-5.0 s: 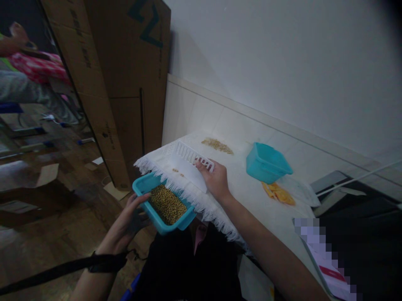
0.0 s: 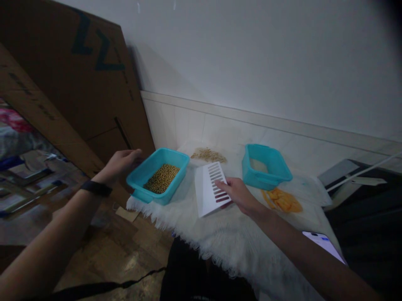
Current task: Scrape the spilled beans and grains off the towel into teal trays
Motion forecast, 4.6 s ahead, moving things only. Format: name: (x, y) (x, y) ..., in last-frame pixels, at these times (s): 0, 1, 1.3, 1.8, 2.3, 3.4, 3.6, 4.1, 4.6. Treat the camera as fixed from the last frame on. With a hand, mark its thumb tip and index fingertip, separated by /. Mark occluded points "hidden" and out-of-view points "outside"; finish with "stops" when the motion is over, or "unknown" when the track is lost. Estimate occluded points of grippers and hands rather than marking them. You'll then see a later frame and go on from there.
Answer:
white slotted scraper: (211, 188) (210, 188) (220, 188) (215, 158) (209, 177) (219, 194) (222, 192) (233, 182) (206, 174)
small pile of white grains: hidden hidden hidden (211, 191) (211, 191) hidden hidden hidden (220, 187)
left hand: (134, 148)/(138, 160) (176, 241)/(185, 227) (175, 239)/(185, 226) (206, 234)/(215, 224) (212, 240)/(219, 221) (200, 246)/(208, 230) (199, 246)/(208, 231) (202, 238)/(210, 229) (222, 238)/(229, 219)
right hand: (213, 184)/(213, 189) (212, 188)/(211, 189) (221, 188)/(220, 189) (225, 162)/(221, 162) (225, 180)/(220, 181) (225, 189)/(226, 191) (230, 187)/(231, 188) (236, 177)/(239, 179) (222, 177)/(213, 177)

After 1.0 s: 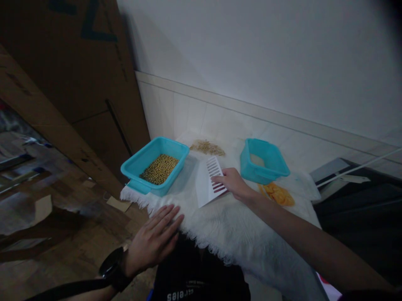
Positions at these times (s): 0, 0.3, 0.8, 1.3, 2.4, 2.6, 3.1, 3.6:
white slotted scraper: (209, 181) (219, 181) (215, 150) (208, 169) (217, 187) (221, 185) (232, 175) (205, 166)
small pile of white grains: hidden hidden (210, 183) (210, 183) hidden hidden hidden (219, 180)
left hand: (173, 232)/(183, 218) (172, 230)/(183, 218) (205, 225)/(214, 216) (210, 231)/(217, 213) (197, 237)/(206, 221) (197, 237)/(206, 222) (201, 229)/(208, 221) (219, 229)/(226, 211)
right hand: (211, 180)/(210, 181) (220, 181)/(219, 181) (226, 155)/(221, 155) (224, 173)/(218, 174) (223, 182)/(224, 183) (228, 180)/(230, 181) (236, 171)/(238, 172) (221, 170)/(211, 169)

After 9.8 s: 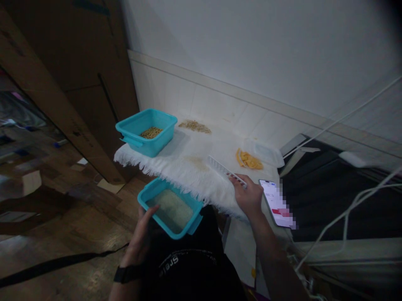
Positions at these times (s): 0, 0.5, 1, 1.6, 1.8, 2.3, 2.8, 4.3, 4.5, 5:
white slotted scraper: (225, 172) (215, 174) (225, 179) (215, 184) (215, 180) (211, 164) (205, 170) (222, 164) (217, 168) (214, 173)
right hand: (231, 176)/(229, 177) (224, 180)/(223, 181) (235, 173)/(241, 171) (222, 177)/(228, 174) (224, 174)/(230, 169) (219, 157)/(225, 154) (214, 162)/(221, 159) (228, 158)/(234, 156) (224, 162)/(230, 160) (223, 165)/(228, 163)

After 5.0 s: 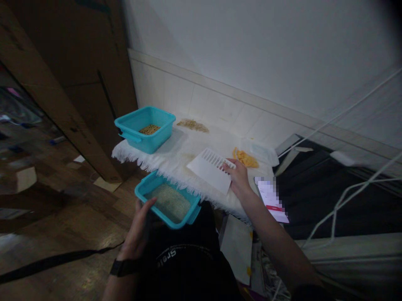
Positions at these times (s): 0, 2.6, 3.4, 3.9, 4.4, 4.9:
white slotted scraper: (211, 170) (204, 151) (198, 151) (197, 152) (192, 153) (191, 157)
small pile of white grains: (189, 157) (189, 157) (185, 160) (184, 164) (185, 166) (186, 172)
right hand: (220, 162)/(225, 161) (212, 145)/(217, 143) (205, 146)/(210, 143) (202, 145)/(208, 143) (198, 146)/(203, 143) (200, 149)/(205, 146)

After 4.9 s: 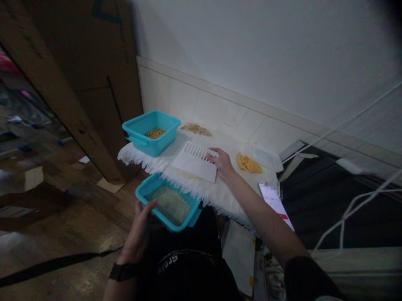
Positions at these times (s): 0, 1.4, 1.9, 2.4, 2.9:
white slotted scraper: (195, 161) (207, 186) (206, 171) (182, 185) (177, 179)
left hand: (158, 196)/(152, 193) (159, 197)/(152, 193) (156, 196)/(149, 193) (153, 195)/(147, 192) (149, 195)/(143, 192)
right hand: (204, 153)/(209, 151) (219, 187)/(215, 184) (216, 176)/(212, 172) (206, 196)/(200, 193) (191, 183)/(182, 181)

